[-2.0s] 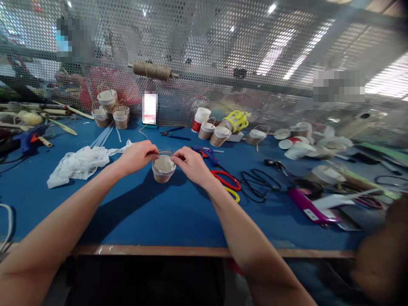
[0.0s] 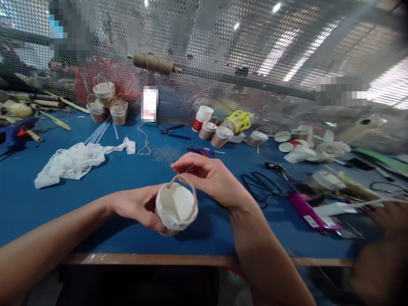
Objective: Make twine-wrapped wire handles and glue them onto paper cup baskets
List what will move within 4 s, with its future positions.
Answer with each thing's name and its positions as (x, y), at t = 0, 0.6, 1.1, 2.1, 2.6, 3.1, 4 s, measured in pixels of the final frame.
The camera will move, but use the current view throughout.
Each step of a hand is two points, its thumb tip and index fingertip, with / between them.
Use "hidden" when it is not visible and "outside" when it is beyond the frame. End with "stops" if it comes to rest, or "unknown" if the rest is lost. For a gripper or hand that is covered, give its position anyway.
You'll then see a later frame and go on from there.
lace-trimmed paper cup basket with twine handle: (176, 208) (175, 207) (175, 206) (164, 179) (163, 175) stops
left hand: (167, 233)/(187, 207) (165, 236)/(185, 213) (170, 240)/(185, 210) (166, 192)/(166, 160) (163, 187)/(163, 158) stops
right hand: (179, 174)/(174, 168) (176, 181)/(174, 181) (176, 183)/(175, 184) (196, 174)/(194, 179) (194, 177)/(191, 178) (185, 178)/(186, 183) (184, 179)/(183, 184)

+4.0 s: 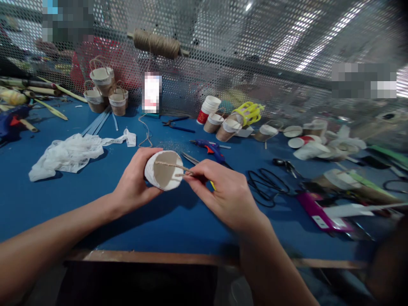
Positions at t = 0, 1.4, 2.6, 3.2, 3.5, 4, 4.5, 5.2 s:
lace-trimmed paper cup basket with twine handle: (164, 170) (167, 172) (167, 177) (176, 195) stops
left hand: (165, 182)/(166, 152) (170, 195)/(170, 157) (171, 199)/(173, 161) (172, 222)/(184, 197) (171, 218)/(185, 199) (174, 224)/(183, 195) (174, 223)/(185, 190) (173, 227)/(184, 193)
right hand: (188, 176)/(187, 181) (186, 185)/(179, 169) (183, 195)/(180, 189) (179, 176)/(177, 169) (180, 172)/(178, 167) (181, 170)/(181, 172) (182, 167)/(180, 172) (183, 172)/(181, 176)

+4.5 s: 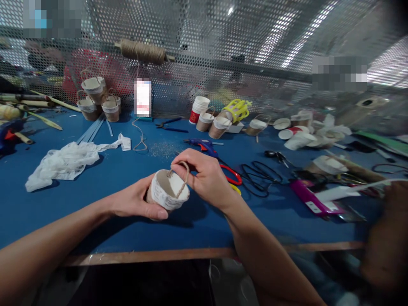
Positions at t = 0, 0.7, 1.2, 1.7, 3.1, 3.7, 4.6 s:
lace-trimmed paper cup basket with twine handle: (168, 193) (169, 192) (170, 192) (162, 174) (169, 184) (169, 190) (162, 175)
left hand: (169, 217)/(180, 186) (169, 221)/(178, 189) (168, 219)/(179, 187) (164, 191)/(162, 157) (170, 208)/(175, 169) (170, 221)/(177, 186) (165, 194)/(171, 167)
right hand: (174, 164)/(173, 169) (175, 169)/(174, 173) (174, 169)/(173, 171) (179, 181)/(181, 180) (181, 161)/(179, 162) (175, 166)/(173, 168) (177, 157)/(176, 156)

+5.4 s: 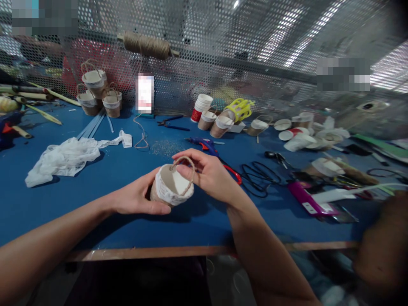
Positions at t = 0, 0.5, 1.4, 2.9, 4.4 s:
lace-trimmed paper cup basket with twine handle: (172, 187) (173, 193) (173, 194) (169, 180) (167, 167)
left hand: (172, 210)/(179, 173) (172, 218)/(182, 183) (172, 220)/(184, 186) (165, 197)/(173, 159) (172, 185)/(168, 155)
right hand: (176, 166)/(173, 160) (177, 175)/(174, 174) (180, 176)/(177, 175) (184, 199)/(183, 195) (180, 184)/(178, 174)

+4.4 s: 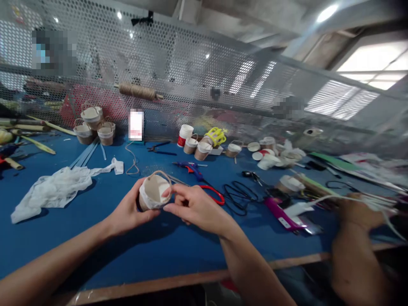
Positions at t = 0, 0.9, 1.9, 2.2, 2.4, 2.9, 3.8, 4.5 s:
lace-trimmed paper cup basket with twine handle: (155, 192) (173, 140) (190, 151) stops
white printed paper cup: (187, 130) (187, 130) (187, 130) (187, 130) (187, 130) (187, 127) (156, 188) (150, 196)
left hand: (159, 209)/(156, 180) (155, 187)/(154, 171) (158, 191)/(161, 196) (157, 190)/(160, 196) (158, 191)/(161, 197) (158, 191)/(161, 196) (159, 190)/(155, 196) (154, 198)/(157, 201)
right hand: (166, 208)/(164, 198) (184, 127)/(183, 131) (194, 138)/(195, 135) (185, 132)/(187, 129) (186, 132)/(187, 129) (188, 128)/(189, 125) (158, 185)/(158, 169) (153, 203)/(155, 186)

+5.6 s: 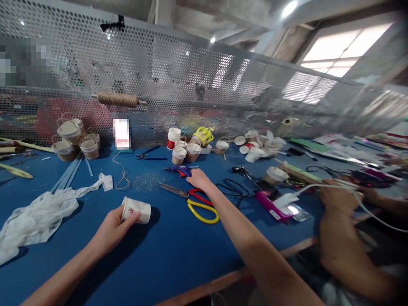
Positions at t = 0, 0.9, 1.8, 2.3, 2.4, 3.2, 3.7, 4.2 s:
white printed paper cup: (136, 211) (134, 201) (130, 203) (130, 203) (130, 202) (130, 202) (130, 201) (129, 199)
blue hot glue gun: hidden (182, 179) (174, 202) (175, 203) (175, 203) (176, 202) (178, 200) (182, 197)
left hand: (141, 213)/(142, 212) (131, 203)/(133, 200) (129, 200)/(128, 202) (129, 201)/(129, 203) (129, 201)/(129, 203) (130, 201)/(130, 203) (129, 199)/(129, 201) (127, 201)/(126, 201)

